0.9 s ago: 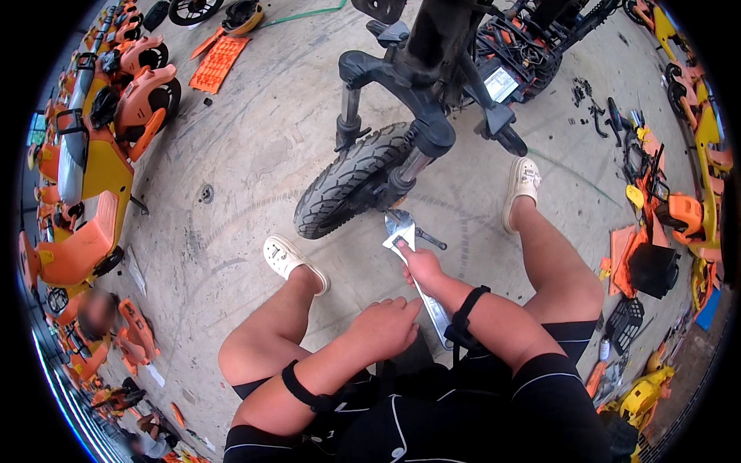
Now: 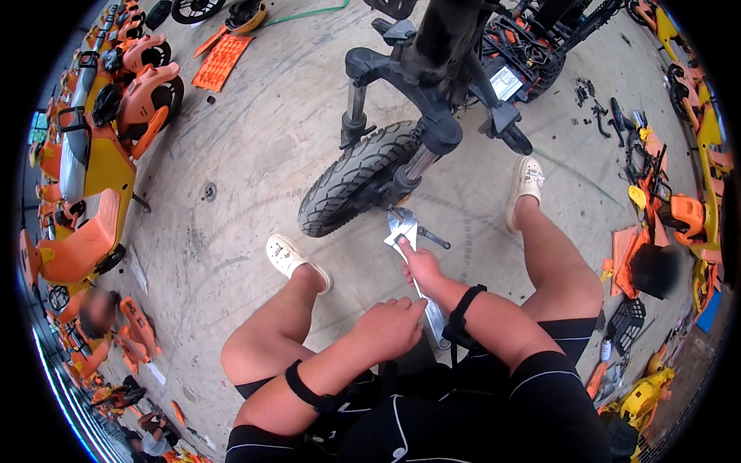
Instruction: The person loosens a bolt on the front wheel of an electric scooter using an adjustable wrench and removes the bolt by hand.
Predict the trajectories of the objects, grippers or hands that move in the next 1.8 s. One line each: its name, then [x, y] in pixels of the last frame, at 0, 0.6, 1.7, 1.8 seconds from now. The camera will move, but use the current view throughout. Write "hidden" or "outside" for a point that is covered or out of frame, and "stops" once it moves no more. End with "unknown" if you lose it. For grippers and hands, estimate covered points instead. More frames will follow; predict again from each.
silver adjustable wrench: [418, 273] [413, 272] [408, 258] [407, 258]

